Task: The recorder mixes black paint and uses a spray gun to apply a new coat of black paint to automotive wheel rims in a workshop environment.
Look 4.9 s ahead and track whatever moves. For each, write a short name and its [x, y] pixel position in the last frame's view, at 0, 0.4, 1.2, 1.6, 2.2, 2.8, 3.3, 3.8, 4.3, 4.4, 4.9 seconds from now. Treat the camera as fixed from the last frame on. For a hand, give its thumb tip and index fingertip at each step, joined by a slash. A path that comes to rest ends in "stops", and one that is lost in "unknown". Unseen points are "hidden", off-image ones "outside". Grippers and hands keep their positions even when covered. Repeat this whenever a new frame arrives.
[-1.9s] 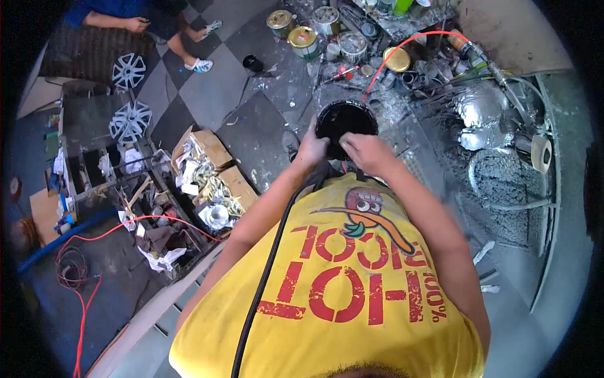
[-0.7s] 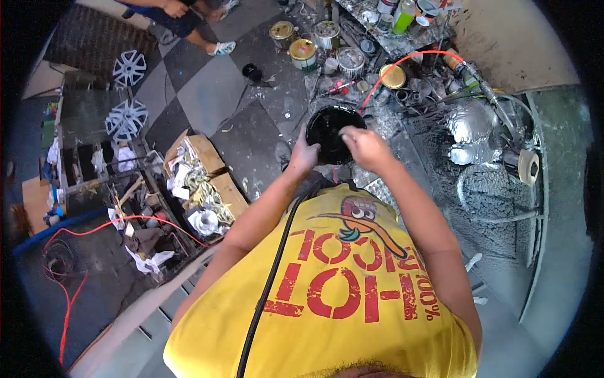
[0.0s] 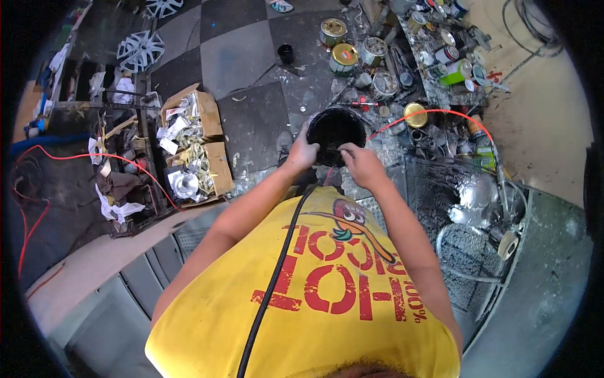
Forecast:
open yellow can of black paint: [336, 136] [311, 111] [289, 83] [295, 75] [295, 92] [318, 106] [335, 116] [342, 120] [359, 105] [353, 97] [298, 92]
paint-stained stirring stick: [334, 149] hidden hidden hidden hidden hidden hidden hidden [351, 101] [356, 103] hidden
left hand: [316, 145]/[308, 119] [294, 115]/[294, 93] [269, 85]/[269, 69] [275, 78]/[276, 61] [275, 93]/[279, 79] [300, 105]/[306, 89] [315, 113]/[327, 101] [324, 115]/[335, 101] [336, 105]/[340, 80] [330, 100]/[330, 76] [279, 95]/[281, 78]
right hand: [346, 151]/[346, 147] [322, 112]/[325, 111] [291, 58]/[296, 59] [294, 61]/[299, 61] [289, 91]/[294, 90] [331, 86]/[334, 87] [339, 109]/[338, 111] [361, 119]/[364, 118] [360, 111]/[360, 106] [360, 106]/[361, 104] [307, 75]/[310, 75]

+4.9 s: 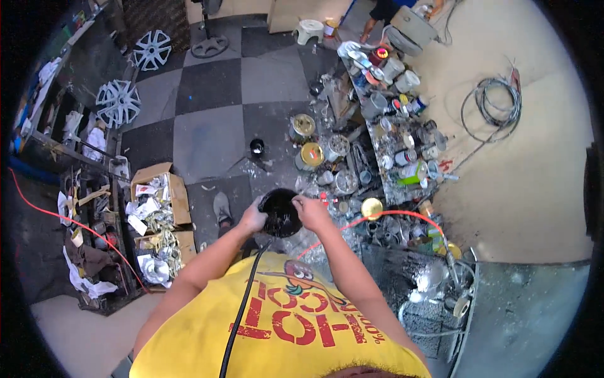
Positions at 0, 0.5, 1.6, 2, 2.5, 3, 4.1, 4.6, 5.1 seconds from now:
open yellow can of black paint: [281, 213] [217, 159] [180, 69] [187, 51] [200, 52] [198, 63] [212, 77] [222, 70] [235, 91]
paint-stained stirring stick: hidden hidden hidden hidden [200, 40] [188, 53] hidden [220, 62] [228, 82]
left hand: [265, 215]/[265, 196] [202, 163]/[204, 147] [170, 72]/[173, 66] [183, 47]/[191, 44] [194, 48]/[206, 44] [189, 58]/[203, 52] [207, 67]/[221, 65] [218, 61]/[232, 61] [233, 79]/[244, 81]
right hand: [294, 203]/[295, 200] [208, 148]/[209, 147] [174, 57]/[175, 62] [181, 46]/[183, 50] [195, 42]/[198, 44] [183, 55]/[185, 57] [201, 68]/[202, 72] [212, 63]/[215, 66] [224, 83]/[227, 87]

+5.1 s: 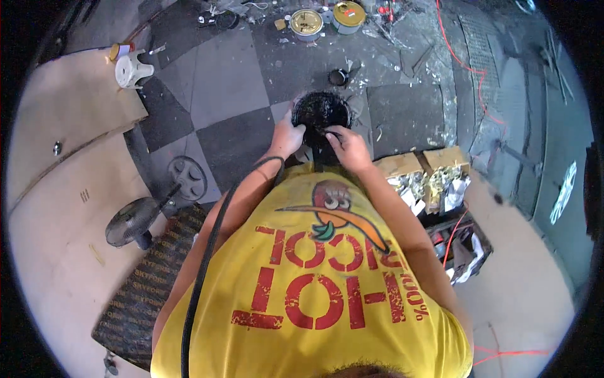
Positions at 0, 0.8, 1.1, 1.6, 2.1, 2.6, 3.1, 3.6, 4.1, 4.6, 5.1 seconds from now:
open yellow can of black paint: [321, 117] [354, 95] [351, 98] [352, 103] [354, 101] [358, 95] [359, 98] [356, 80] [358, 72] [323, 53] [302, 55]
paint-stained stirring stick: [324, 130] [366, 86] [364, 83] hidden hidden hidden hidden [376, 82] [375, 76] [338, 49] [314, 44]
left hand: [300, 125]/[295, 107] [343, 89]/[343, 95] [344, 87]/[340, 92] [342, 87]/[334, 96] [338, 85]/[339, 95] [334, 83]/[341, 98] [342, 85]/[343, 96] [346, 83]/[341, 81] [344, 79]/[340, 69] [313, 63]/[305, 57] [297, 66]/[286, 65]
right hand: [330, 136]/[332, 130] [364, 82]/[366, 81] [359, 83]/[367, 89] [360, 84]/[364, 89] [359, 84]/[362, 88] [352, 71]/[355, 76] [359, 79]/[364, 81] [369, 77]/[374, 71] [371, 73]/[382, 64] [355, 27]/[363, 21] [355, 21]/[355, 17]

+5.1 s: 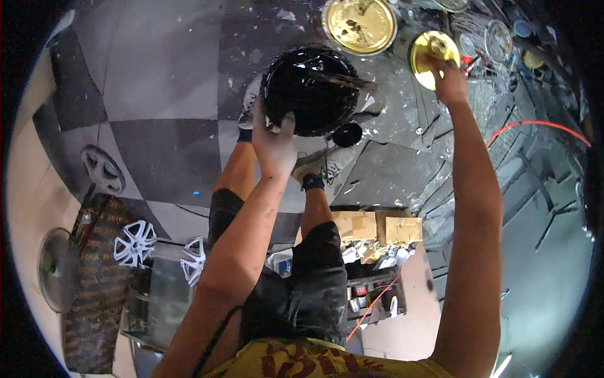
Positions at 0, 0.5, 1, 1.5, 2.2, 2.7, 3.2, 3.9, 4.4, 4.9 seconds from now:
open yellow can of black paint: [310, 91] [324, 87] [338, 96] [336, 100] [375, 110] [391, 115] [373, 104] [362, 102] [403, 164] [365, 174]
paint-stained stirring stick: [347, 82] [363, 82] [370, 106] [368, 101] [406, 116] [423, 129] [405, 107] [388, 106] [429, 176] [392, 165]
green and white thinner can with gold top: [433, 60] [431, 173] [352, 215] [365, 229] [393, 252] [420, 235] [434, 135] [438, 71] stops
left hand: [290, 118]/[265, 96] [307, 114]/[281, 90] [320, 131]/[299, 95] [317, 126]/[292, 94] [349, 129]/[331, 98] [365, 128]/[355, 96] [353, 120]/[343, 101] [338, 121]/[324, 92] [375, 163]/[378, 138] [340, 165]/[340, 169]
right hand: [430, 66]/[433, 56] [444, 173]/[453, 170] [368, 156]/[373, 154] [365, 153]/[371, 154] [392, 182]/[398, 182] [419, 210]/[433, 209] [431, 140]/[436, 123] [398, 107]/[412, 106] [448, 175]/[446, 169] [383, 164]/[390, 160]

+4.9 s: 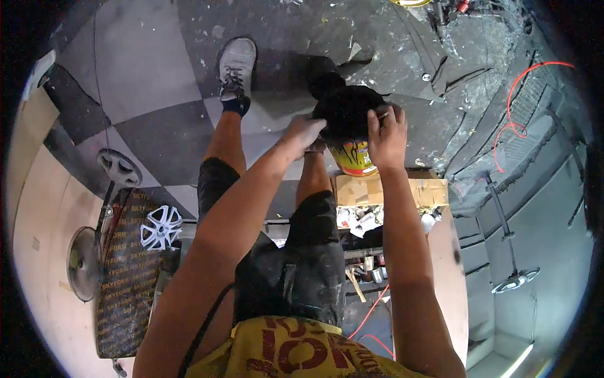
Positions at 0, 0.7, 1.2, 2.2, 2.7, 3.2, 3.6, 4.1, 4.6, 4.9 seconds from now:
open yellow can of black paint: [353, 129] [337, 145] [338, 144] [384, 95] [342, 52] [337, 60] [310, 76] [426, 151] hidden hidden
paint-stained stirring stick: [382, 114] hidden hidden [415, 187] [364, 136] [357, 115] [382, 149] [426, 243] [434, 258] [458, 264]
small black mixing cup: [327, 85] [327, 85] [327, 85] [327, 85] [341, 105] [352, 123] [360, 135] [422, 246] [435, 247] [471, 276]
left hand: [324, 121]/[326, 126] [308, 105]/[314, 125] [309, 102]/[313, 126] [354, 109]/[350, 75] [309, 75]/[300, 41] [310, 81]/[301, 55] [281, 112]/[262, 83] [298, 259]/[270, 178] unknown
right hand: [369, 114]/[380, 109] [356, 93]/[367, 97] [355, 87]/[367, 92] [430, 231]/[427, 214] [388, 162]/[387, 155] [317, 95]/[328, 90] [357, 147]/[359, 143] [408, 241]/[414, 234] [420, 249]/[416, 245] [453, 266]/[454, 259]

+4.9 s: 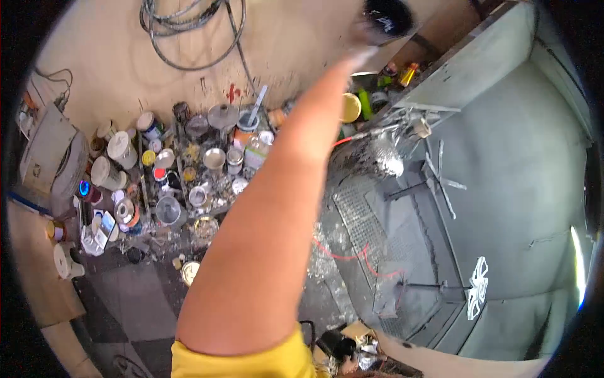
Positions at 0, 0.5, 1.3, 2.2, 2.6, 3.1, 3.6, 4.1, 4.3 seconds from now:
open yellow can of black paint: [385, 19] [391, 66] hidden hidden hidden hidden hidden hidden hidden
paint-stained stirring stick: [366, 348] [370, 320] [383, 338] [381, 305] [387, 265] [447, 196] [471, 117] [452, 100] [449, 99]
small black mixing cup: [336, 344] [331, 315] [345, 339] [339, 293] [348, 256] [417, 208] [452, 135] [439, 121] [437, 122]
left hand: [375, 51]/[365, 54] [321, 288]/[321, 274] [334, 326]/[345, 327] [324, 276]/[338, 281] [327, 243]/[341, 250] [367, 209]/[375, 219] [284, 279]/[275, 277] [290, 286]/[281, 285] [294, 278]/[285, 275]
right hand: [344, 350]/[348, 348] [344, 328]/[345, 323] [379, 340]/[381, 329] [373, 301]/[372, 298] [352, 288]/[371, 280] [398, 221]/[430, 199] [446, 143]/[462, 126] [438, 130]/[448, 111] [438, 131]/[446, 111]

